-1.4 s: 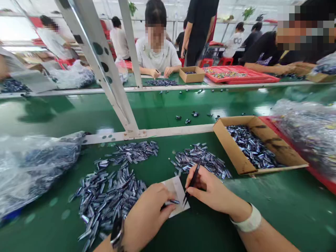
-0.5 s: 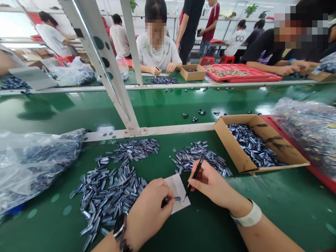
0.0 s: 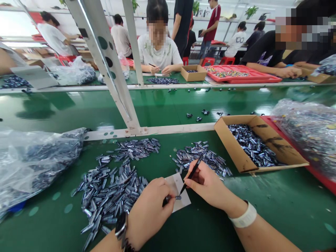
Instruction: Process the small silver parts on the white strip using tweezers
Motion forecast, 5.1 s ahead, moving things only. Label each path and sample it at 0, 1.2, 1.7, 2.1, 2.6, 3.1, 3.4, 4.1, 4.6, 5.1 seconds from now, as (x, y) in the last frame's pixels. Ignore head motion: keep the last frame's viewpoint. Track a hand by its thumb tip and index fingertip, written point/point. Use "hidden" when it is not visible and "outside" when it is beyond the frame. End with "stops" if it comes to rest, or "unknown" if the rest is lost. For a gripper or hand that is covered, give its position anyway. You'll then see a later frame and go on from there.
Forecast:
black tweezers: (191, 175) (192, 176) (210, 158) (215, 156) (195, 179) (194, 180) (194, 179) stops
left hand: (169, 198)/(174, 205) (170, 201)/(175, 205) (152, 175)/(158, 172) (135, 161)/(138, 163) (176, 204)/(181, 209) (169, 201)/(174, 208) stops
right hand: (185, 180)/(189, 174) (186, 180)/(190, 177) (200, 160)/(206, 159) (205, 156)/(212, 155) (190, 185)/(193, 179) (190, 187)/(192, 181) (188, 187)/(191, 180) (186, 180)/(192, 174) (186, 181)/(191, 176) (185, 182)/(190, 176)

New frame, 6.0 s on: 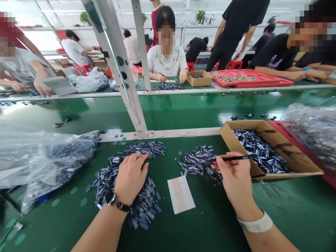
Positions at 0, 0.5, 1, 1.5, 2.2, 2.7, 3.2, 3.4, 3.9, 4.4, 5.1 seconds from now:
black tweezers: (230, 159) (201, 167) (197, 165) (195, 167) (197, 166) (198, 167) (199, 167) (201, 166) (193, 174) stops
left hand: (146, 163)/(151, 159) (150, 166)/(156, 166) (173, 194)/(176, 196) (172, 191)/(177, 196) (174, 192)/(176, 199) (174, 191)/(176, 196) (173, 191)/(178, 196) (173, 191)/(176, 197) (169, 192)/(177, 195) stops
right hand: (216, 156)/(226, 156) (195, 167)/(200, 166) (190, 166)/(195, 165) (189, 165)/(196, 165) (189, 166)/(196, 165) (189, 168)/(195, 167) (191, 165)/(198, 165) (193, 165)/(199, 165) (188, 173)/(194, 173) (187, 176)/(193, 173) (187, 177)/(192, 174)

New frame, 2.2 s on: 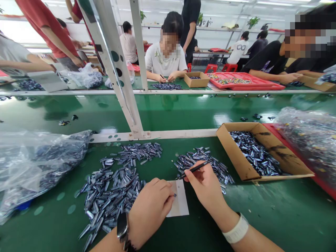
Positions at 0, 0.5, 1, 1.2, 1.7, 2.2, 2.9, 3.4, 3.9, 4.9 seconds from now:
black tweezers: (194, 169) (195, 170) (196, 170) (198, 169) (190, 178) (190, 179) (190, 178) (191, 180) (202, 172) (194, 172)
left hand: (170, 197)/(173, 203) (170, 195)/(172, 201) (169, 195)/(174, 200) (169, 195)/(172, 201) (165, 196)/(173, 200) (164, 195)/(172, 201) (166, 196)/(172, 201) (166, 197)/(173, 202) (160, 182)/(164, 184) (143, 173)/(147, 173)
right hand: (186, 169)/(193, 168) (186, 171)/(192, 170) (189, 168)/(195, 168) (190, 168)/(196, 168) (185, 177)/(191, 176) (184, 179)/(190, 177) (184, 181)/(189, 177) (185, 184)/(188, 181) (197, 171)/(202, 170) (190, 172)/(191, 171)

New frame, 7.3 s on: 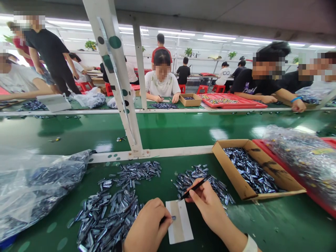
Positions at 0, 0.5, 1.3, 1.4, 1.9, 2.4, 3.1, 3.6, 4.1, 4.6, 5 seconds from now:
black tweezers: (194, 188) (195, 189) (188, 198) (188, 199) (189, 199) (189, 199) (191, 199) (217, 181) (198, 190) stops
small silver part: hidden hidden hidden hidden hidden hidden hidden hidden (145, 194) (146, 196) (168, 212)
left hand: (166, 219)/(170, 224) (165, 219)/(170, 225) (165, 220)/(171, 225) (165, 220)/(171, 225) (164, 220)/(171, 224) (165, 219)/(171, 224) (166, 222)/(174, 227) (134, 185)/(139, 186) (140, 195)/(143, 196) (141, 196)/(144, 199) (162, 216)/(169, 217)
right hand: (190, 188)/(192, 187) (193, 187)/(194, 188) (183, 198)/(189, 198) (183, 198)/(188, 198) (184, 199)/(189, 198) (184, 200)/(188, 199) (187, 200)/(189, 199) (209, 181)/(212, 180) (195, 191)/(194, 191) (189, 195)/(192, 192) (192, 192)/(193, 191)

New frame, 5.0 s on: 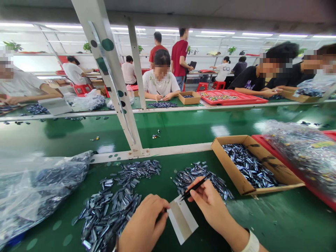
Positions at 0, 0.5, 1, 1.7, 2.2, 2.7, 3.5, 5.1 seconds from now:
black tweezers: (194, 188) (191, 188) (190, 187) (190, 188) (192, 187) (189, 195) (188, 197) (221, 178)
small silver part: (167, 209) (173, 220) (173, 217) (173, 218) (174, 218) (174, 215) (174, 214) hidden
left hand: (162, 212)/(169, 213) (166, 223)/(171, 223) (167, 219)/(169, 223) (165, 219)/(170, 225) stops
right hand: (190, 188)/(192, 188) (187, 189)/(189, 188) (184, 189)/(189, 189) (188, 187)/(191, 187) (188, 187)/(191, 187) (187, 193)/(190, 192) (184, 196)/(188, 195) (211, 178)/(212, 177)

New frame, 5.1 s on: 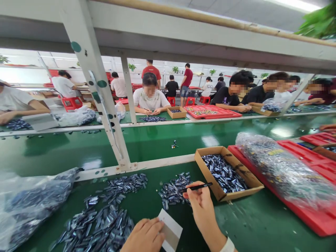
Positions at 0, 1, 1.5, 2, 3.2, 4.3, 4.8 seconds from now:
black tweezers: (197, 187) (217, 238) (186, 219) (172, 202) (170, 210) (166, 212) (167, 214)
right hand: (189, 187)/(191, 186) (210, 237)/(202, 241) (180, 207)/(180, 215) (169, 201)/(168, 202) (163, 214)/(165, 214) (158, 220)/(161, 219) (158, 222)/(159, 221)

